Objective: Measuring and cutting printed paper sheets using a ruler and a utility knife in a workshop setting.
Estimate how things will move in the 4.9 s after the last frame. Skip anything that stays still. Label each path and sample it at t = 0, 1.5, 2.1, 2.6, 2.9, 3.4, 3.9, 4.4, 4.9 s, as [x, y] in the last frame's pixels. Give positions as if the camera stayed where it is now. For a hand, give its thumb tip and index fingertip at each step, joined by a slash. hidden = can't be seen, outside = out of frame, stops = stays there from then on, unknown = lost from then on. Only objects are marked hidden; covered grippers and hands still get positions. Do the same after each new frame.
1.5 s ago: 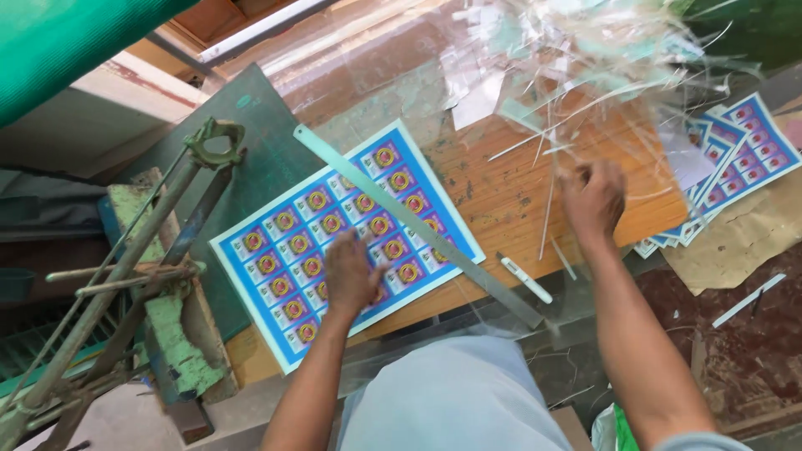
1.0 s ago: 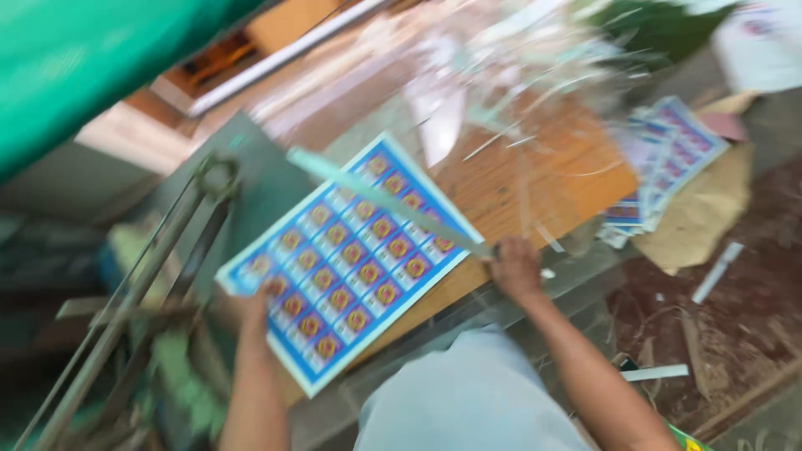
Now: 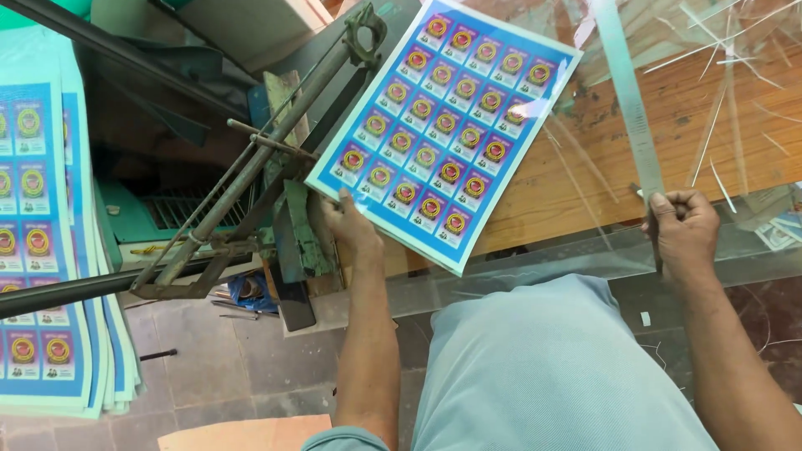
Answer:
blue printed label sheet: [445, 135] [457, 158] [444, 173] stops
long steel ruler: [633, 113] [575, 95] [550, 118] [553, 111] stops
left hand: [342, 189]/[342, 188] [549, 189]/[532, 137] [565, 138]/[537, 82] [569, 149]/[531, 78] stops
right hand: [655, 195]/[662, 199] [626, 203]/[643, 176] [604, 225]/[613, 195] [607, 226]/[614, 196] [605, 229]/[611, 200] stops

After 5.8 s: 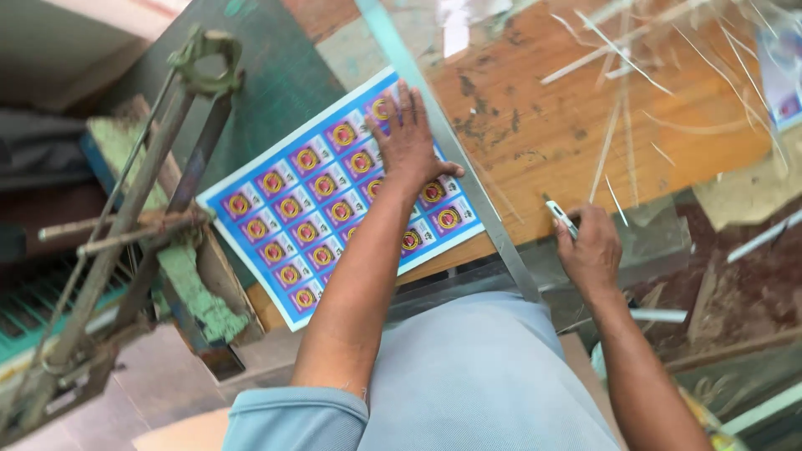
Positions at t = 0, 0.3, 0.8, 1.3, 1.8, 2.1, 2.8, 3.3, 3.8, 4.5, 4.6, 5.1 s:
blue printed label sheet: [343, 194] [343, 194] [343, 194] [343, 194] [343, 194] [343, 194] [343, 194] [340, 191] [248, 309] [341, 201] [343, 200] [326, 226]
long steel ruler: [451, 148] [451, 148] [451, 148] [451, 148] [451, 148] [451, 148] [451, 148] [434, 122] [458, 123] [486, 135] [483, 125] [478, 148]
white utility knife: [563, 219] [495, 165] [406, 75] hidden hidden hidden [512, 239] [552, 260] stops
left hand: [463, 180]/[412, 92] [454, 183]/[402, 95] [450, 182]/[402, 97] [445, 184]/[403, 99] [443, 176]/[400, 94] [446, 179]/[397, 92] [393, 181]/[348, 141] [249, 252]/[226, 257] [137, 407]/[149, 402] [348, 316]/[345, 312] [348, 317]/[344, 313] [344, 342]/[333, 317]
right hand: [554, 226]/[569, 218] [486, 174]/[496, 148] [411, 87]/[401, 58] [409, 94]/[405, 68] [436, 160]/[432, 126] [474, 211]/[464, 183] [512, 252]/[511, 228] [479, 253]/[496, 235] [511, 240]/[522, 237] [523, 254]/[533, 250] [522, 250]/[533, 244] [504, 251]/[512, 236]

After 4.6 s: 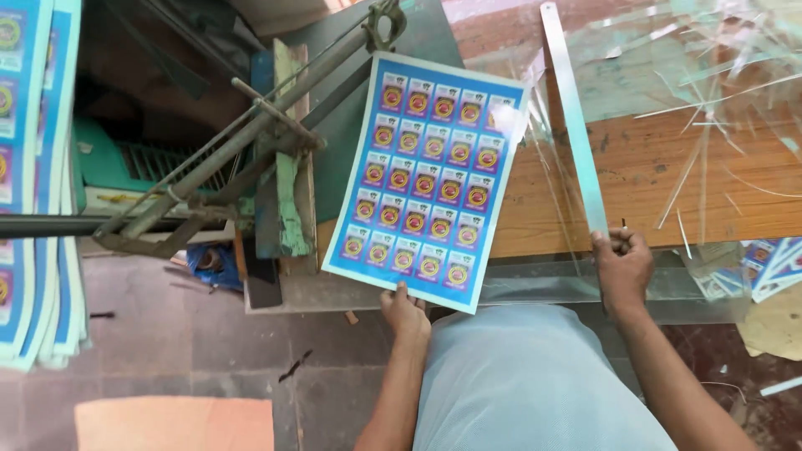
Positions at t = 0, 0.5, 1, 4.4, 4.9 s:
blue printed label sheet: [426, 182] [434, 175] [786, 89] hidden hidden
long steel ruler: [576, 132] [579, 150] hidden hidden hidden
blue printed label sheet: hidden hidden hidden [13, 240] outside
left hand: [399, 283]/[394, 281] [413, 273]/[404, 254] [627, 228]/[623, 218] [104, 338]/[62, 327] outside
right hand: [597, 233]/[606, 233] [579, 231]/[588, 221] [710, 260]/[706, 244] [568, 159]/[550, 149] [569, 174]/[553, 160]

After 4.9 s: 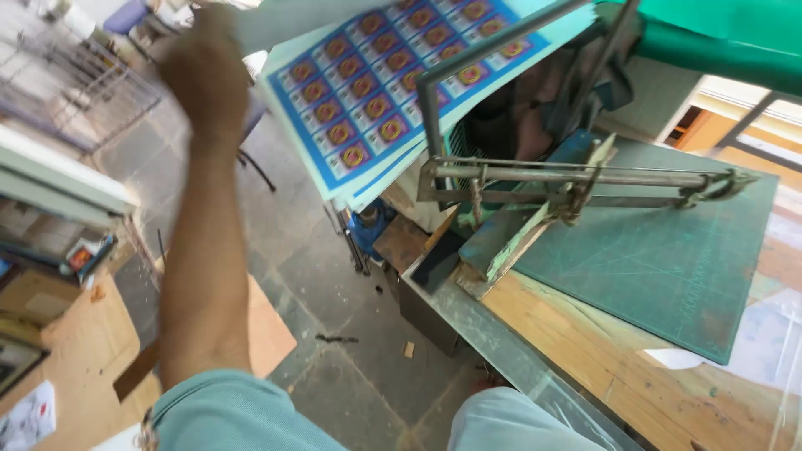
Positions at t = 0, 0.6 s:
blue printed label sheet: [307, 18] [569, 151]
left hand: [213, 33]/[222, 35] [725, 434]/[746, 438]
right hand: [708, 411]/[699, 386] [716, 409]/[715, 370]

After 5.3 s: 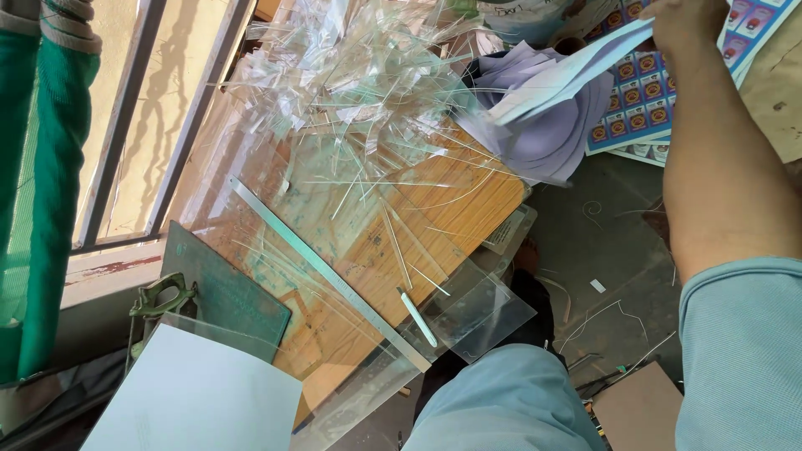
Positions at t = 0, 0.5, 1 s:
blank white paper sheet: [571, 71] [527, 96] [527, 96]
right hand: [663, 41]/[648, 36] [612, 149]/[623, 137] [328, 316]/[326, 318]

